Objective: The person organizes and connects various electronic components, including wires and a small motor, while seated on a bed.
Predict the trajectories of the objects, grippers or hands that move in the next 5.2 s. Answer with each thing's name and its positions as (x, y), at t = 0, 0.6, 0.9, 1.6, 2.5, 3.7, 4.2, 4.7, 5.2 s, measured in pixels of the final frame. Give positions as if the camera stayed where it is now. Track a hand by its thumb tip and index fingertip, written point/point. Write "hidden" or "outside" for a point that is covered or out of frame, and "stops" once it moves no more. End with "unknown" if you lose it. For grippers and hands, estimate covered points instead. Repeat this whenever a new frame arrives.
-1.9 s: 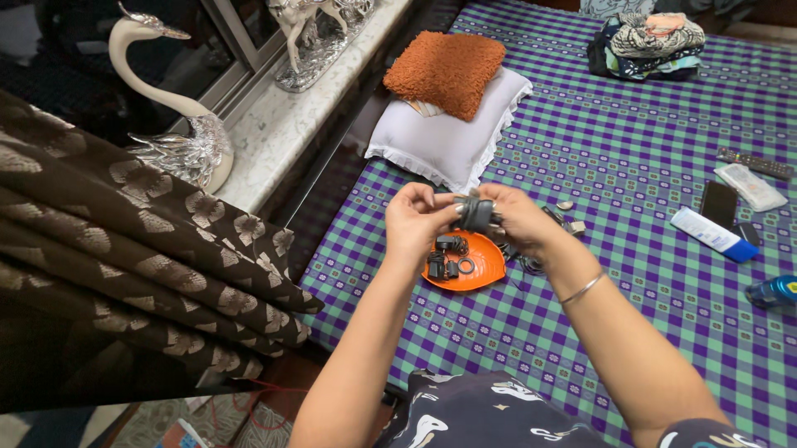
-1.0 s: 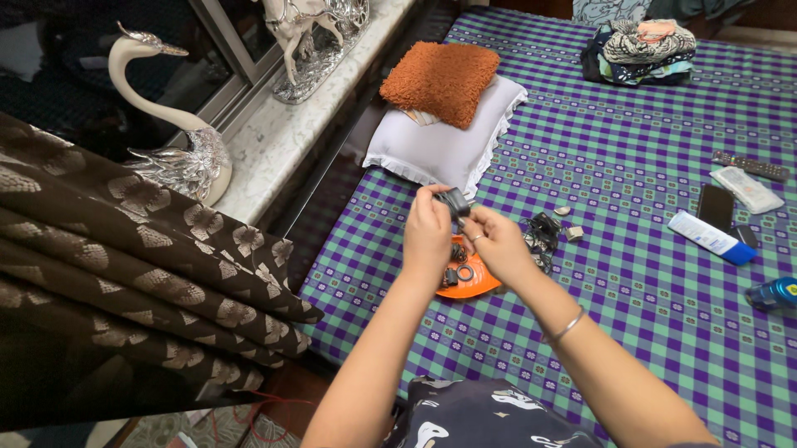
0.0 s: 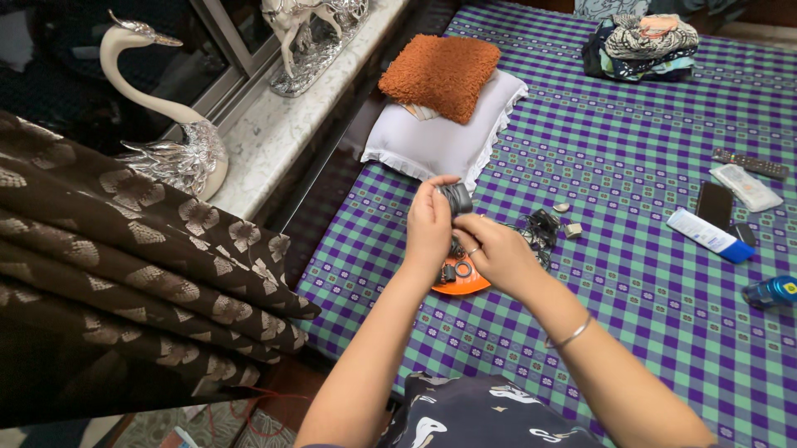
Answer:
dark grey charger with wound cord: (456, 199) (496, 256) (480, 218) (460, 185) (472, 241) (448, 250) (446, 256) (440, 255) (448, 257)
left hand: (437, 189)/(452, 177) (484, 237)/(482, 201) (467, 210)/(469, 191) (444, 188)/(452, 176) (454, 262)/(455, 241) (432, 257)/(418, 237) (434, 263)/(431, 248) (431, 261)/(428, 250) (426, 259)/(424, 250)
right hand: (460, 232)/(458, 222) (500, 240)/(500, 236) (486, 199)/(482, 198) (467, 195)/(463, 186) (478, 257)/(474, 243) (455, 261)/(457, 249) (450, 261)/(453, 255) (447, 261)/(451, 260) (548, 211)/(546, 198)

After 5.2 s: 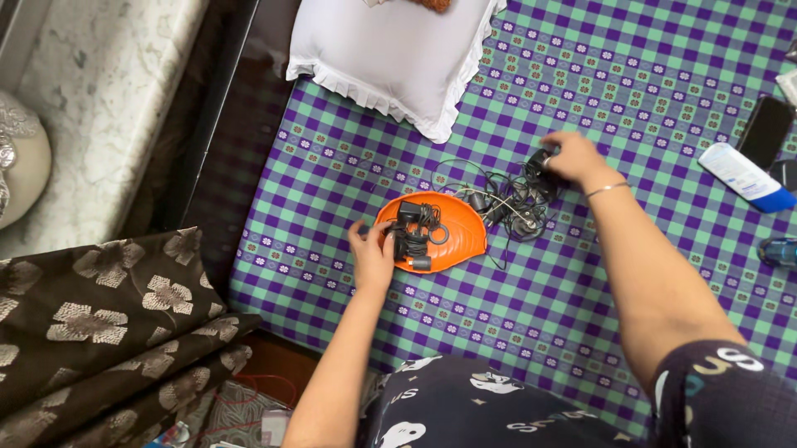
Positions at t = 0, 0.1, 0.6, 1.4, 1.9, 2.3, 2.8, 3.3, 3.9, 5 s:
black charger with long cable: (540, 162) (540, 160) (565, 139) (551, 62) (357, 69) (148, 178) (228, 259) (251, 276) (241, 311) hidden
left hand: (392, 236)/(388, 223) (388, 232)/(382, 220) (392, 173)/(394, 164) (563, 41)/(565, 29) (347, 65)/(346, 36) (109, 160)/(114, 153) (210, 220)/(215, 216) (236, 233)/(244, 238) (267, 218)/(249, 225) (505, 9)/(518, 13)
right hand: (544, 152)/(543, 131) (535, 172)/(534, 148) (554, 154)/(563, 124) (579, 128)/(584, 78) (581, 168)/(573, 156) (696, 125)/(688, 110) outside outside outside (721, 55)/(710, 17)

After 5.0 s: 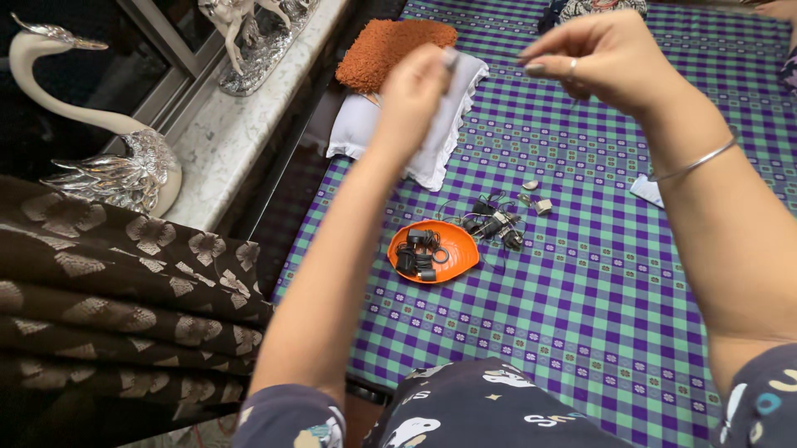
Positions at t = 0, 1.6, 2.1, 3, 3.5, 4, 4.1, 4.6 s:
black charger with long cable: hidden hidden hidden (374, 282) (356, 277) (334, 290) (332, 286) (331, 283)
left hand: (446, 65)/(453, 70) (316, 136)/(326, 138) (359, 268)/(355, 271) (367, 227)/(381, 228) (363, 218)/(364, 209) (343, 213)/(340, 205) (337, 206)/(335, 198) (299, 202)/(301, 190)
right hand: (534, 67)/(527, 56) (322, 198)/(312, 194) unknown

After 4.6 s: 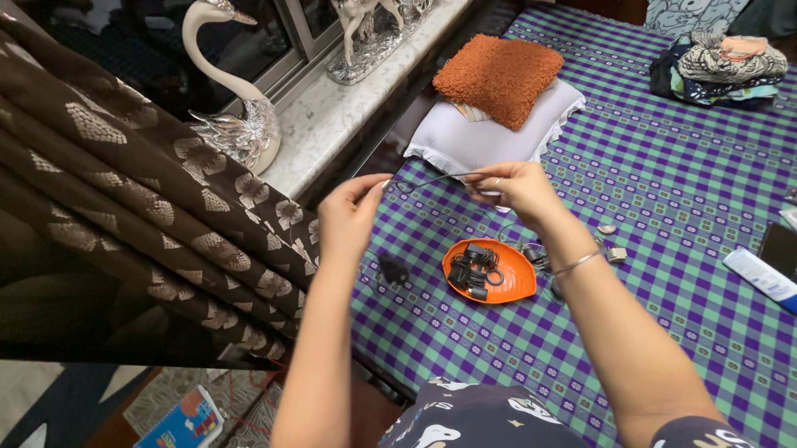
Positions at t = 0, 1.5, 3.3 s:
black charger with long cable: (392, 268) (409, 243) (502, 230)
left hand: (386, 185)/(390, 175) (398, 192)/(407, 183) (303, 140)/(303, 165)
right hand: (482, 183)/(471, 175) (441, 179)/(437, 185) (582, 83)/(599, 108)

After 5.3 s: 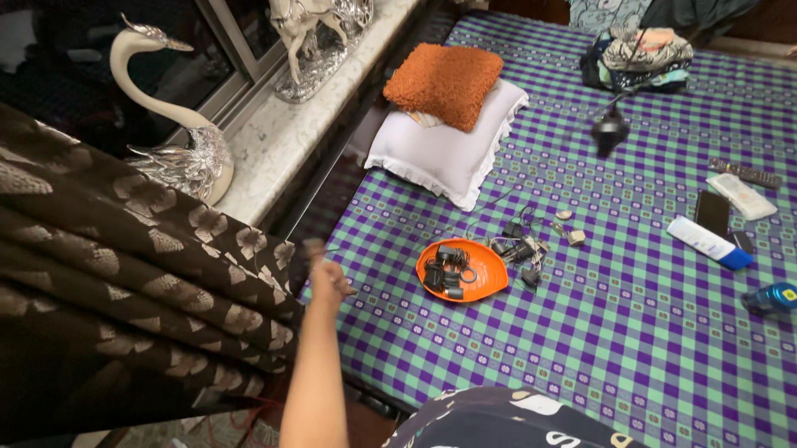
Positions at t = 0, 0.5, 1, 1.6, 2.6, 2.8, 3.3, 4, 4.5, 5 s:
black charger with long cable: (609, 132) (603, 122) (575, 151) (494, 235) (422, 166) (416, 169) (409, 159) (407, 154) (453, 192) (439, 184)
left hand: (304, 256)/(324, 281) (310, 282)/(316, 287) (385, 202)/(382, 188) (468, 227)/(483, 205) (414, 164)/(423, 149) (424, 174)/(422, 154) (412, 158)/(406, 145) (393, 138)/(407, 142) (447, 179)/(451, 175) (439, 169)/(432, 173)

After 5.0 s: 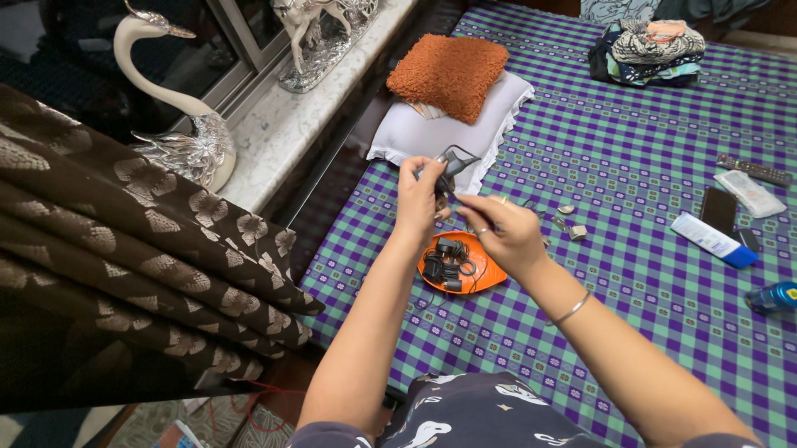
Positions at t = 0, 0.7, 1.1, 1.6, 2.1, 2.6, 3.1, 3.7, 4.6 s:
black charger with long cable: (441, 177) (482, 217) (439, 190) (475, 224) (451, 203) (466, 215) (449, 200) (442, 207) (438, 183)
left hand: (441, 161)/(434, 164) (483, 210)/(462, 201) (431, 177)/(430, 177) (471, 210)/(454, 205) (437, 191)/(441, 191) (459, 207)/(453, 194) (439, 185)/(435, 188) (444, 188)/(437, 190) (435, 173)/(439, 171)
right hand: (468, 212)/(463, 195) (487, 197)/(491, 191) (469, 248)/(466, 241) (483, 200)/(479, 195) (479, 241)/(478, 233) (482, 192)/(490, 186) (468, 237)/(462, 227) (511, 199)/(502, 204) (486, 191)/(474, 191)

